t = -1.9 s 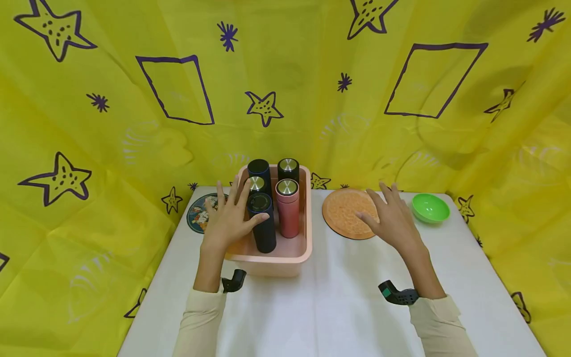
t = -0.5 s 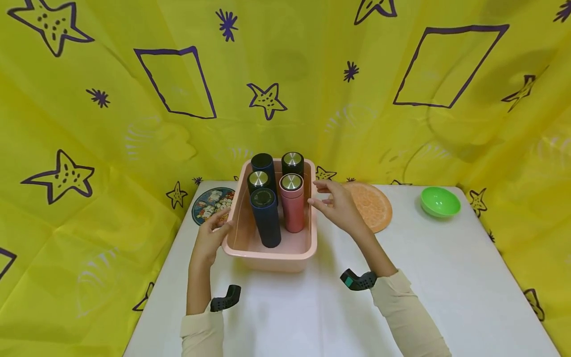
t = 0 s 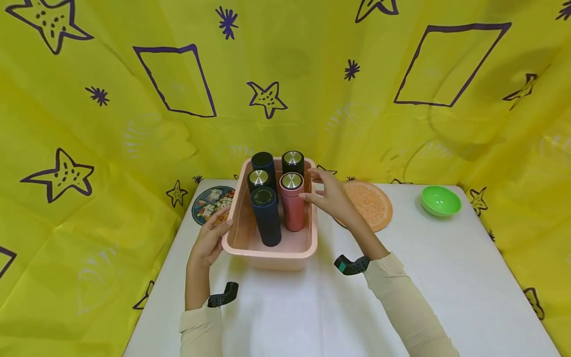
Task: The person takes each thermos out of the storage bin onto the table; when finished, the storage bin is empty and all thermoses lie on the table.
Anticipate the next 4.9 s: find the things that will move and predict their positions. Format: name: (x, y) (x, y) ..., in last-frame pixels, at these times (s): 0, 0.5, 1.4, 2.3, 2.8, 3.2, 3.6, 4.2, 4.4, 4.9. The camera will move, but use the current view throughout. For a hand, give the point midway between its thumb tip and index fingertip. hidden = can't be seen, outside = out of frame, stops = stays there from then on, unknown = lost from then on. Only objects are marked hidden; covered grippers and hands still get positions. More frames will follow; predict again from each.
pink thermos with steel lid: (293, 202) (293, 202) (293, 202) (293, 202) (292, 202) (293, 199) (293, 192) (302, 170) (311, 164) (341, 168)
right hand: (308, 182) (296, 182) (292, 184) (292, 187) (292, 186) (293, 181) (294, 172) (307, 148) (317, 140) (349, 147)

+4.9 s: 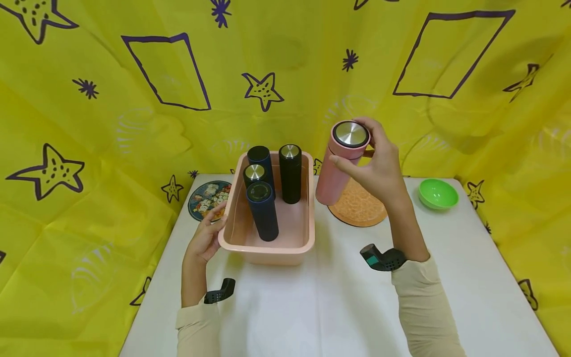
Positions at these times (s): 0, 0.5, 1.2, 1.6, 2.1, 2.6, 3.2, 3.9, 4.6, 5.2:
pink thermos with steel lid: (339, 164) (354, 192) (377, 213) (401, 215) (413, 212) stops
right hand: (347, 141) (363, 174) (390, 197) (418, 200) (432, 195) (436, 193) (437, 191) (436, 190) (437, 192) (442, 188)

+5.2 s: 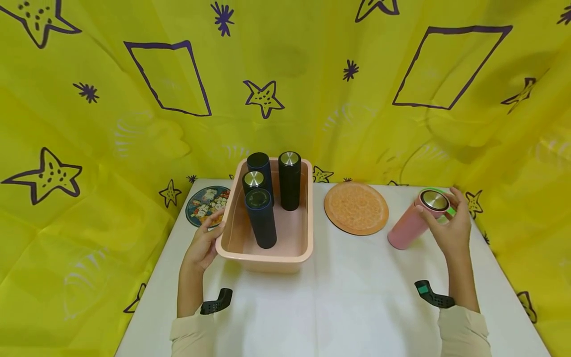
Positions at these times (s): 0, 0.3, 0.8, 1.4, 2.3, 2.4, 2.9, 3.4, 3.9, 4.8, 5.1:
right hand: (441, 197) (454, 186) (426, 161) (360, 156) (311, 157) (309, 157) (299, 155) (295, 158) (293, 160) (292, 164) (293, 164)

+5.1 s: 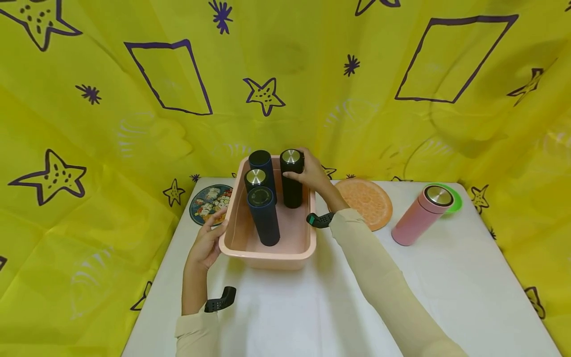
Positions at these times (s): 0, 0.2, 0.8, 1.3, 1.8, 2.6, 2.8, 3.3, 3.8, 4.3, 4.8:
black thermos with steel lid: (292, 178) (292, 179) (292, 175) (291, 160) (299, 146) (353, 167) (365, 180) (399, 211) (409, 222) (406, 222) (400, 221)
right hand: (294, 162) (294, 162) (295, 156) (295, 138) (305, 121) (363, 144) (376, 159) (415, 194) (427, 207) (422, 206) (416, 205)

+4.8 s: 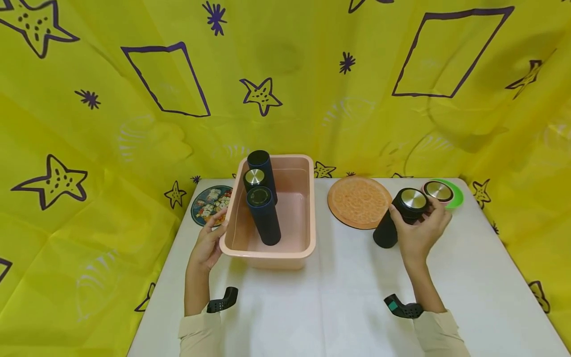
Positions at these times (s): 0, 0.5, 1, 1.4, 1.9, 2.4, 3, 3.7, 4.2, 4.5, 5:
right hand: (414, 201) (414, 198) (414, 199) (415, 200) (415, 204) (414, 204) (415, 204) (415, 206) (420, 206) (425, 201) (401, 188)

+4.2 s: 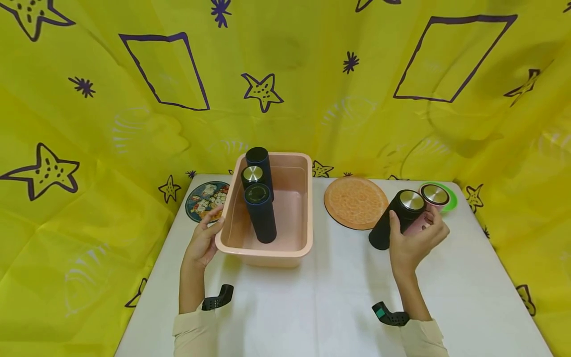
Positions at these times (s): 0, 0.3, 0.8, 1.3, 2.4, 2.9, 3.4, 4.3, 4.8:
right hand: (418, 208) (424, 204) (401, 190) (364, 166) (281, 169) (271, 188) (267, 197) (263, 201) (262, 202)

